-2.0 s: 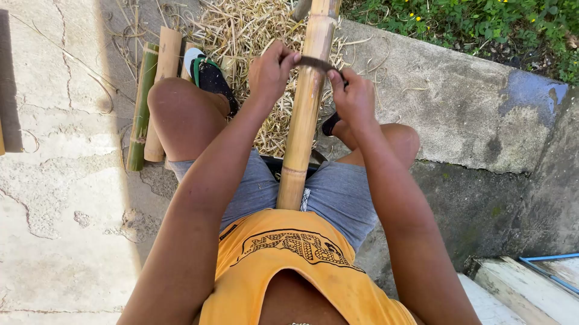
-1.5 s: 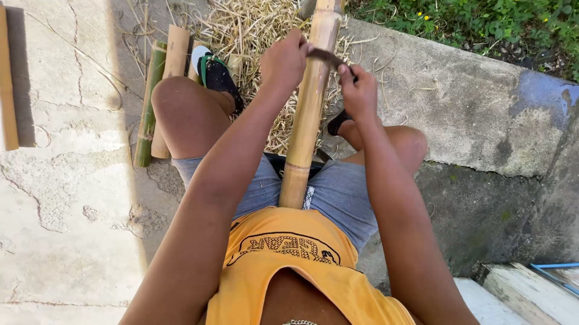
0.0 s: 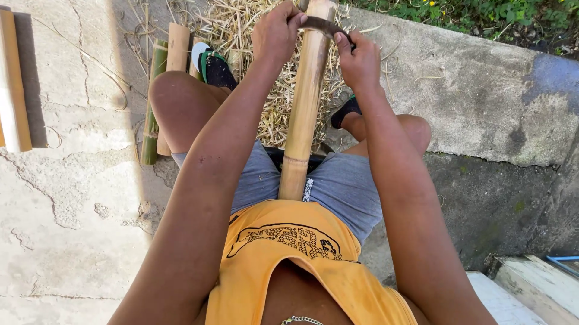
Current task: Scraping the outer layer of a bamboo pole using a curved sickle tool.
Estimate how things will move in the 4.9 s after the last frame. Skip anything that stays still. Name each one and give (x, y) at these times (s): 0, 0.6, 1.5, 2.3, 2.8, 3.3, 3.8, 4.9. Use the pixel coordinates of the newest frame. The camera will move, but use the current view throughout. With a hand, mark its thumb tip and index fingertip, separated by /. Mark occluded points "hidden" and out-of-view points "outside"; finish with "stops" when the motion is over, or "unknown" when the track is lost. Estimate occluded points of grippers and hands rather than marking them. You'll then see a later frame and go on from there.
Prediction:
curved sickle: (326, 25) (306, 153) (328, 99) (331, 4) (312, 122) (323, 18) (323, 27) (330, 14)
left hand: (304, 15)/(297, 20) (289, 142)/(278, 146) (316, 153)/(291, 113) outside (290, 114)/(284, 116) (299, 8)/(297, 14) (298, 20)/(295, 22) (309, 3)/(303, 6)
right hand: (336, 31)/(347, 48) (321, 155)/(324, 164) (348, 117)/(345, 130) (342, 19)/(346, 41) (327, 124)/(335, 134) (337, 27)/(342, 47) (336, 36)/(347, 54) (344, 25)/(344, 43)

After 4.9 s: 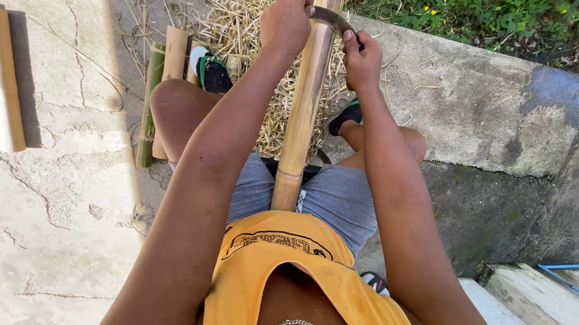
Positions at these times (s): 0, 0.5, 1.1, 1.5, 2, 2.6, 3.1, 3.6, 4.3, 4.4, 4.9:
curved sickle: (333, 19) (336, 26) (308, 141) (324, 57) (333, 51) (332, 33) (336, 28) (337, 37) (338, 30) (336, 39) (342, 25)
left hand: (311, 7)/(305, 10) (316, 13)/(309, 18) (287, 133)/(280, 133) (301, 47)/(295, 49) (309, 17)/(307, 38) outside/(310, 15) outside/(313, 4) outside/(314, 17) outside/(313, 14) outside/(315, 17) outside/(315, 7)
right hand: (347, 32)/(347, 49) (349, 41)/(346, 59) (322, 143)/(323, 154) (338, 68)/(341, 84) (353, 68)/(357, 44) (366, 36)/(360, 29) (367, 34)/(363, 26) (368, 39)/(363, 33) (367, 38)/(362, 29) (366, 42)/(361, 33) (366, 35)/(363, 23)

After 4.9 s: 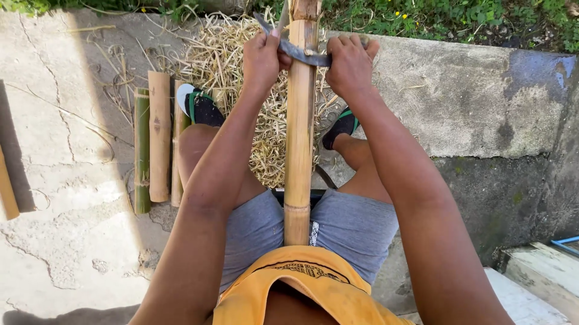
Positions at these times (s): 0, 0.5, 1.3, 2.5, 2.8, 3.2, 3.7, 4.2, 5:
curved sickle: (313, 60) (313, 41) (314, 52) (312, 55) (312, 49) (314, 26) (357, 68) (327, 84) (321, 60)
left hand: (275, 29)/(285, 48) (278, 16)/(289, 34) (275, 26)/(286, 41) (274, 41)/(283, 54) (273, 32)/(283, 46) (275, 6)/(285, 21) (316, 126)/(287, 94) (318, 122)/(301, 98) (284, 38)/(292, 54)
right hand: (337, 63)/(332, 53) (342, 39)/(338, 36) (343, 53)/(338, 46) (350, 46)/(343, 45) (349, 41)/(342, 41) (352, 21)/(343, 20) (371, 86)/(371, 82) (360, 89)/(357, 85) (350, 58)/(345, 54)

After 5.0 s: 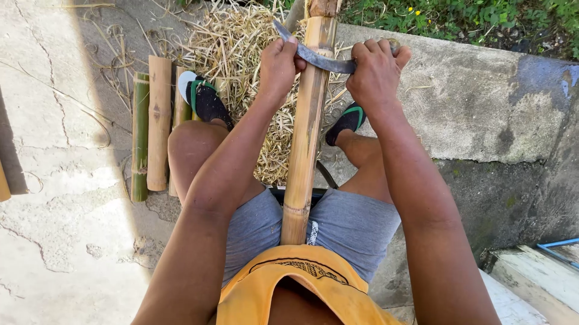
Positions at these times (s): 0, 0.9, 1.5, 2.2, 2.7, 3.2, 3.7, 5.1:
curved sickle: (330, 64) (329, 54) (329, 59) (330, 53) (332, 48) (328, 55) (336, 31) (333, 67)
left hand: (293, 38)/(301, 55) (286, 29)/(297, 44) (291, 32)/(299, 48) (291, 33)/(301, 50) (291, 18)/(300, 35) (289, 32)/(298, 47) (278, 7)/(295, 27) (293, 37)/(293, 58)
right hand: (361, 64)/(356, 59) (362, 53)/(356, 51) (360, 63)/(356, 59) (365, 53)/(359, 51) (368, 50)/(360, 46) (365, 52)/(361, 51) (360, 42)/(356, 40) (356, 82)/(355, 73)

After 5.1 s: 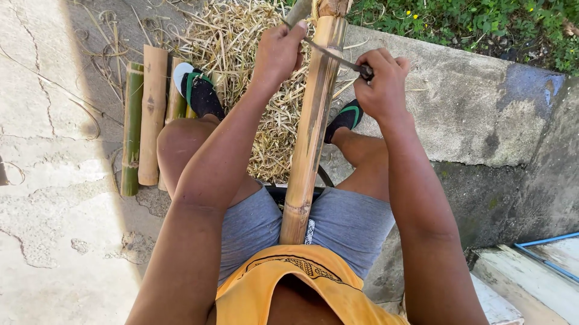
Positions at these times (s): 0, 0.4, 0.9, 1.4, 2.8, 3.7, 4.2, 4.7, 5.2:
curved sickle: (339, 60) (340, 58) (330, 61) (342, 14) (342, 10) (341, 36) (338, 6) (342, 29) (346, 40)
left hand: (301, 26)/(299, 48) (314, 47)/(304, 40) (362, 237)/(385, 276) (317, 5)/outside outside/(312, 0) (316, 24)/(307, 23) outside (319, 19)/(309, 21) (321, 27)/(312, 29)
right hand: (362, 76)/(361, 66) (354, 72)/(354, 90) (351, 81)/(352, 97) (356, 27)/(364, 47) (354, 25)/(363, 45) (353, 50)/(361, 69) (350, 20)/(368, 37) (355, 44)/(366, 62) (359, 49)/(369, 67)

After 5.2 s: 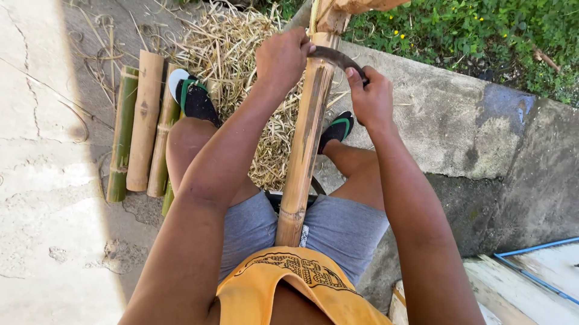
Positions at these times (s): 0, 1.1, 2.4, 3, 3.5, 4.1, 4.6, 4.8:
curved sickle: (337, 57) (314, 145) (321, 88) (307, 97) (309, 33) (299, 101) (310, 84) (317, 51)
left hand: (314, 44)/(304, 44) (287, 142)/(284, 136) (294, 79)/(284, 83) (277, 95)/(271, 93) (283, 29)/(282, 26) (266, 94)/(269, 102) (280, 74)/(278, 79) (287, 41)/(284, 44)
right hand: (349, 66)/(357, 84) (329, 158)/(337, 166) (330, 102)/(344, 110) (318, 109)/(332, 120) (320, 42)/(336, 56) (308, 113)/(320, 122) (323, 96)/(334, 111) (329, 66)/(342, 83)

